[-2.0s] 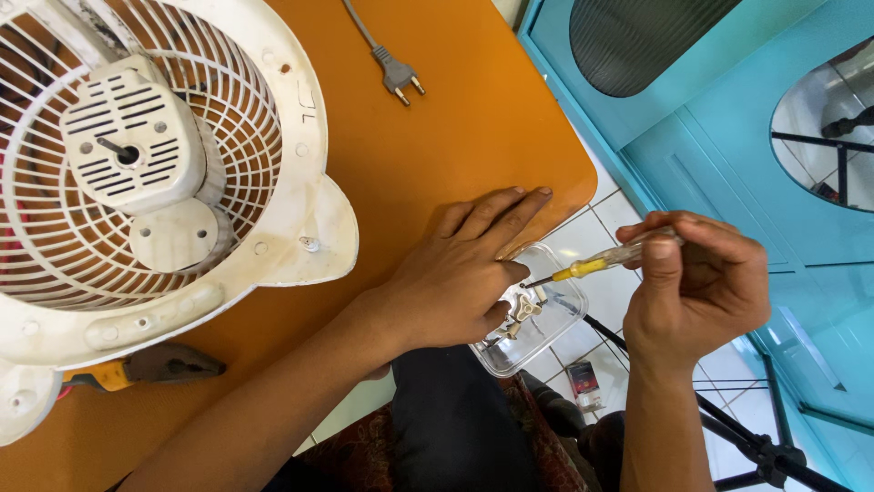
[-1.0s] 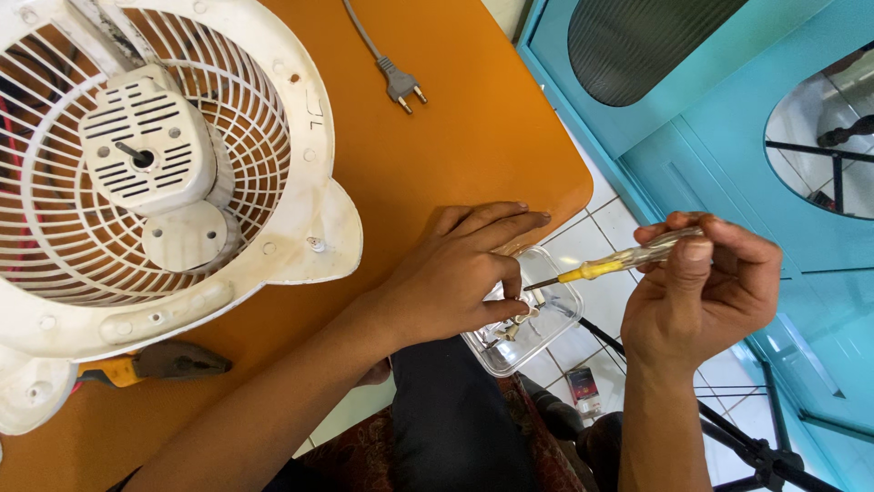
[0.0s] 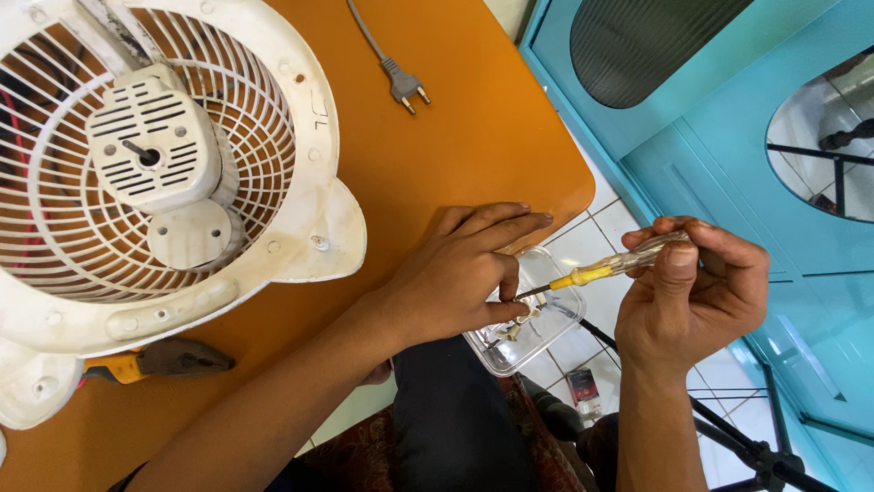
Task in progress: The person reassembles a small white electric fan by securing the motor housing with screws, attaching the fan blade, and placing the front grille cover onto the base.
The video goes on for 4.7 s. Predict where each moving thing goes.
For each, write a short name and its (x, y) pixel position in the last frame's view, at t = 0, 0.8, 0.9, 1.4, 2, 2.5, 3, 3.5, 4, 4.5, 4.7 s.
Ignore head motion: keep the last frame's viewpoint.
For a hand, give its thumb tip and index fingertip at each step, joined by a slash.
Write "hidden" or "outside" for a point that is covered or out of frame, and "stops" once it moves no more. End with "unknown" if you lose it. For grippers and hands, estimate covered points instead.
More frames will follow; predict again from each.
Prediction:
clear and yellow screwdriver: (608, 267) (610, 273) (605, 272) (598, 275) (652, 225) outside (42, 159) (45, 144) (30, 142) (40, 142) (40, 150)
small metal screw: (513, 299) (519, 303) (512, 301) (507, 301) (493, 293) hidden hidden hidden hidden hidden hidden
left hand: (523, 322)/(493, 308) (519, 319)/(492, 307) (516, 321)/(491, 308) (517, 320)/(492, 310) (507, 328)/(479, 304) (123, 234)/(116, 202) (129, 206)/(149, 187) (122, 223)/(148, 203) (129, 231)/(154, 210) (131, 238)/(153, 216) (130, 238)/(150, 218)
right hand: (683, 243)/(686, 240) (682, 256)/(687, 249) (679, 257)/(684, 250) (660, 261)/(678, 254) (716, 213)/(805, 148) outside (67, 159)/(15, 97) (63, 141)/(27, 70) (38, 136)/(10, 73) (47, 137)/(26, 80) (45, 142)/(21, 86)

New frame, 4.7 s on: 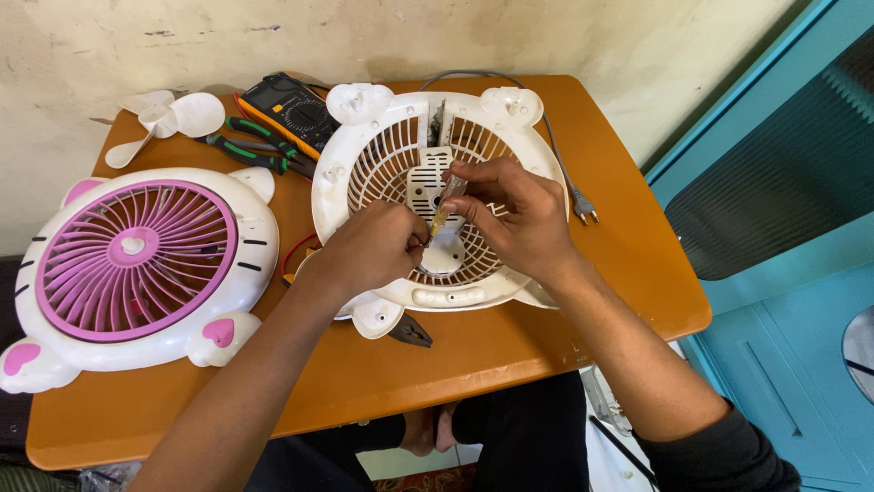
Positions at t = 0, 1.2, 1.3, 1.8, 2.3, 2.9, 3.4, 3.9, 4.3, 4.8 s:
clear and yellow screwdriver: (448, 202) (457, 224) (458, 224) (460, 224) (449, 231) (435, 228) (424, 225) (425, 209) (423, 227) (415, 225)
white fan rear housing with motor: (436, 201) (440, 208) (441, 208) (443, 209) (441, 209) (431, 207) (445, 213) (447, 221) (449, 224) (451, 227)
left hand: (413, 258)/(423, 249) (410, 265)/(429, 249) (409, 266)/(426, 253) (410, 265)/(425, 253) (413, 266)/(423, 250) (451, 285)/(430, 196) (448, 291)/(410, 259) (426, 291)/(418, 248) (413, 270)/(427, 236) (420, 277)/(422, 255)
right hand: (452, 200)/(461, 174) (463, 223)/(480, 208) (468, 221)/(482, 207) (469, 223)/(486, 212) (456, 241)/(465, 222) (448, 228)/(451, 216) (417, 219)/(431, 204) (421, 199)/(432, 187) (417, 217)/(422, 203) (420, 226)/(418, 215)

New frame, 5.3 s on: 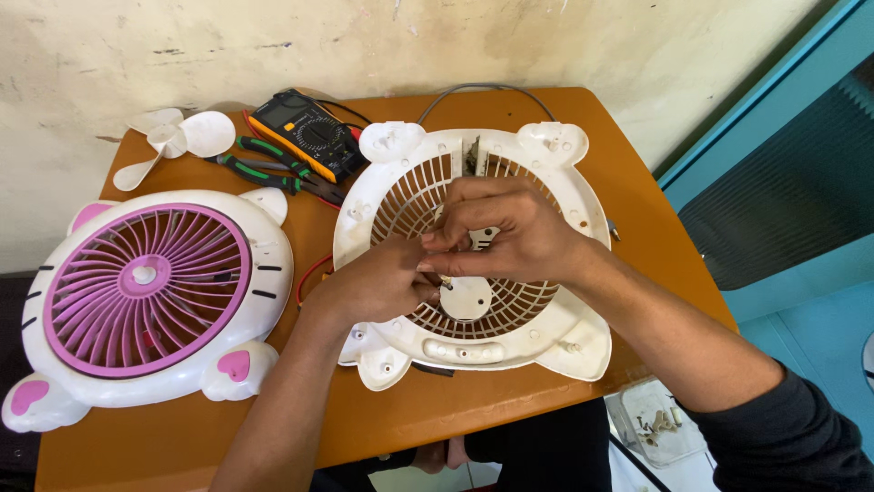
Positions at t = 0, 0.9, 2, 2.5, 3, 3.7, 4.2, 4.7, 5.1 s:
clear and yellow screwdriver: (434, 262) (448, 264) (443, 259) (446, 263) (446, 257) (459, 262) (467, 257) (457, 257) (449, 259)
left hand: (435, 297)/(440, 276) (440, 304)/(444, 280) (445, 303)/(448, 272) (438, 301)/(442, 265) (429, 290)/(440, 250) (442, 293)/(443, 278) (440, 292)/(445, 274) (446, 295)/(446, 275) (443, 292)/(450, 263)
right hand: (429, 267)/(442, 251) (441, 253)/(456, 231) (440, 260)/(455, 249) (450, 267)/(456, 251) (453, 256)/(465, 241) (450, 246)/(474, 233) (451, 238)/(472, 223) (453, 243)/(478, 233) (448, 249)/(460, 240)

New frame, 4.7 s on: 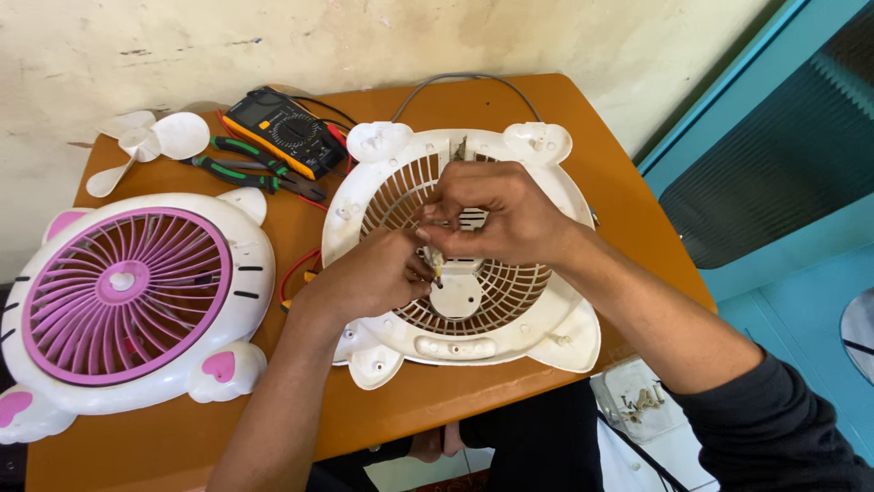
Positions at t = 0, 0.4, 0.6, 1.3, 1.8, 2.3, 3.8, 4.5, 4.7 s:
clear and yellow screwdriver: (434, 251) (426, 254) (427, 256) (438, 261) (435, 254) (434, 253) (510, 182) hidden hidden
white fan rear housing with motor: (457, 246) (454, 245) (455, 246) (456, 250) (455, 249) (453, 248) (449, 240) (444, 228) (440, 227)
left hand: (427, 290)/(427, 270) (423, 287)/(429, 258) (423, 287)/(429, 259) (427, 286)/(434, 257) (423, 283)/(429, 259) (423, 279)/(431, 243) (428, 272)/(427, 247) (431, 256)/(422, 250) (448, 283)/(434, 271)
right hand: (429, 238)/(454, 227) (425, 244)/(437, 235) (422, 242)/(443, 233) (420, 244)/(448, 229) (430, 241)/(455, 233) (433, 242)/(452, 236) (545, 115)/(557, 120) (516, 267)/(519, 242) (505, 245)/(500, 230)

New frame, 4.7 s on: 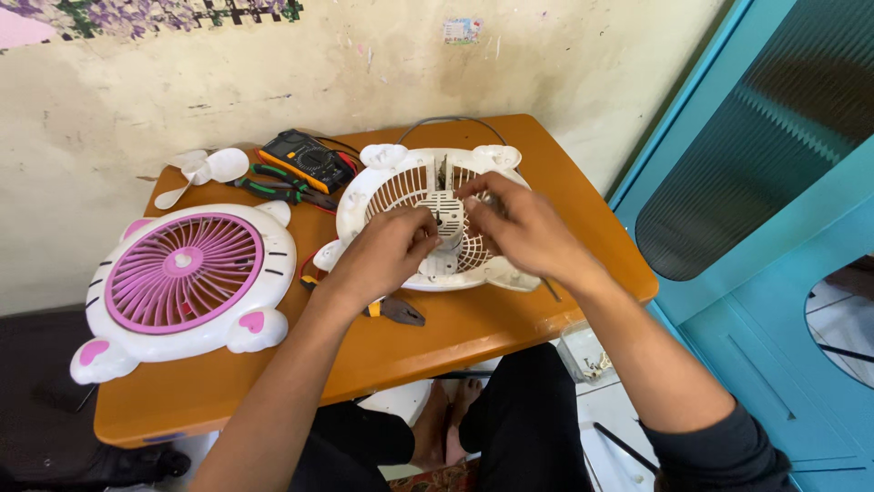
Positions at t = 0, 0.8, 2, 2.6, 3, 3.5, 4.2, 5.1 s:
clear and yellow screwdriver: hidden (452, 235) (312, 251) stops
white three-blade propeller: (198, 172) (198, 172) (198, 172) (183, 149) (194, 157) (183, 125) (358, 114) (424, 178)
left hand: (436, 237)/(427, 233) (450, 264)/(418, 207) (245, 218)/(234, 207) (203, 171)/(172, 154) (204, 184)/(183, 166) (181, 173)/(154, 125) (349, 109)/(349, 89) (380, 173)/(387, 159)
right hand: (474, 203)/(472, 198) (458, 187)/(438, 197) (260, 223)/(263, 203) (208, 171)/(199, 134) (210, 176)/(204, 127) (200, 145)/(203, 111) (364, 125)/(358, 99) (446, 193)/(443, 167)

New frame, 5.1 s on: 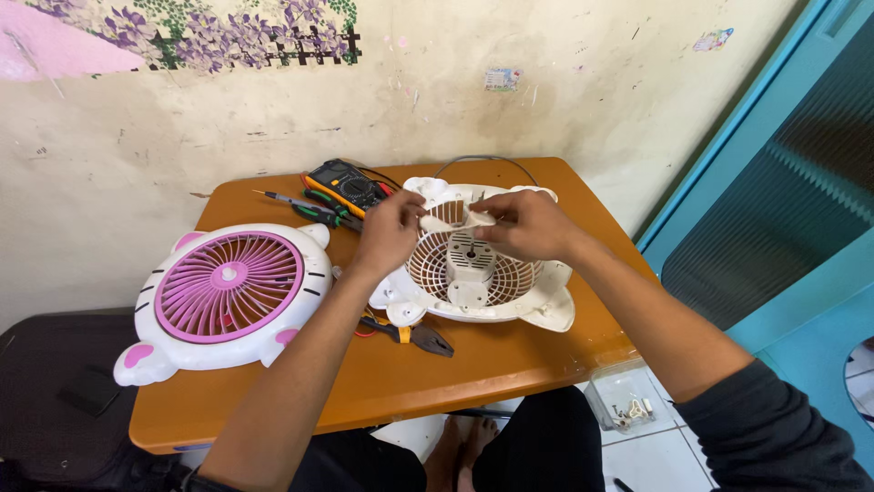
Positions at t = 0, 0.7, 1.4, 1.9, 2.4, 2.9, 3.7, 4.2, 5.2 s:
white three-blade propeller: (457, 220) (467, 230) (466, 232) (467, 236) (482, 242) (489, 243) (480, 257) stops
left hand: (418, 214)/(425, 201) (460, 230)/(452, 223) (446, 232)/(454, 225) (453, 240)/(455, 232) (474, 232)/(470, 225) (477, 240)/(468, 242) (474, 248)/(462, 255) (474, 241)/(465, 246) (466, 263)/(459, 230)
right hand: (480, 236)/(476, 211) (472, 218)/(493, 230) (469, 222)/(487, 235) (472, 234)/(476, 225) (481, 240)/(483, 234) (485, 238)/(483, 234) (479, 243)/(478, 242) (478, 242)/(476, 241) (503, 265)/(504, 241)

